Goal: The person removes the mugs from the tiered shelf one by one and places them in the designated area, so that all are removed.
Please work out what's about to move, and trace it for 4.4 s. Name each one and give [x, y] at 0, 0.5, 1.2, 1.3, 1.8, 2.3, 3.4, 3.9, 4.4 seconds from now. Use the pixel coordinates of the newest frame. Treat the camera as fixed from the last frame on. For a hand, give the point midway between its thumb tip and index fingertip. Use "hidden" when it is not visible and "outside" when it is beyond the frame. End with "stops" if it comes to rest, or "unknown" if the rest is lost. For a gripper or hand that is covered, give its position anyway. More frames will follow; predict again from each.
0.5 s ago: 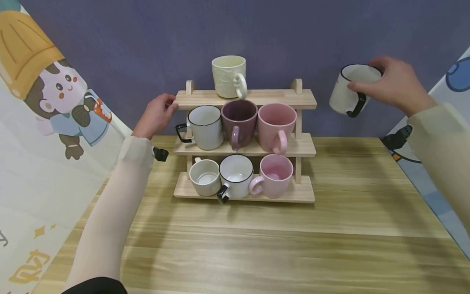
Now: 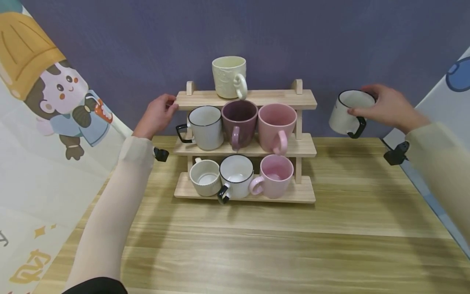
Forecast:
white mug with black rim and rounded black handle: [350, 113] [341, 125] [331, 136] [330, 137] [328, 141] [328, 143] stops
right hand: [361, 97] [349, 112] [338, 125] [337, 127] [334, 131] [334, 134] [331, 105] [325, 91] [299, 75]

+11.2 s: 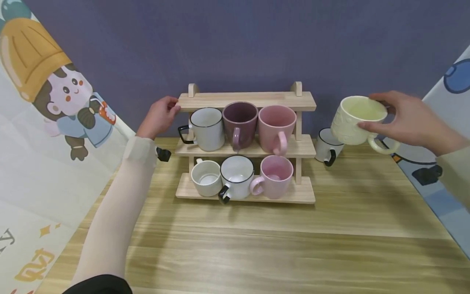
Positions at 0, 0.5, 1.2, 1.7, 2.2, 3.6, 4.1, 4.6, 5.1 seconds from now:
cream embossed mug with ring handle: [358, 120] [355, 148] [349, 169] [345, 175] [343, 179] [340, 177] [336, 178] stops
right hand: [371, 108] [367, 141] [360, 164] [355, 171] [352, 174] [350, 171] [335, 154] [313, 146] [311, 149]

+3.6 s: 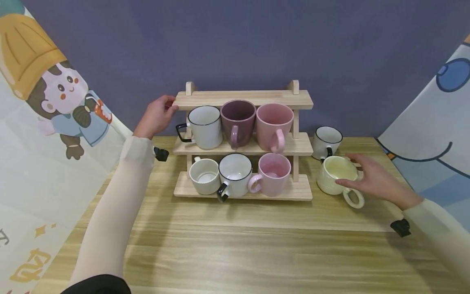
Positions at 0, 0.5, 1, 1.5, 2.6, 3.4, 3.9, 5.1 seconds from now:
left hand: [176, 101] [176, 101] [176, 102] [172, 101] [204, 116] [208, 116] [208, 116] [199, 114]
right hand: [346, 169] [332, 151] [310, 144] [308, 147] stops

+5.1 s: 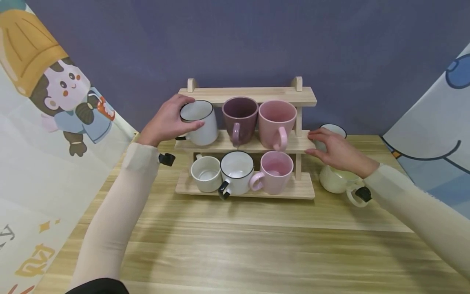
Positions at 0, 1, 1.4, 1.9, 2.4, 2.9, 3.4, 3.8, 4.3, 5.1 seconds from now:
white mug with black rim and square black handle: [200, 123] [164, 120] [151, 123] [154, 132] [162, 136] [166, 138] stops
left hand: [200, 112] [161, 107] [148, 112] [152, 122] [161, 127] [165, 130] [166, 130] [165, 131] [166, 132] [164, 120]

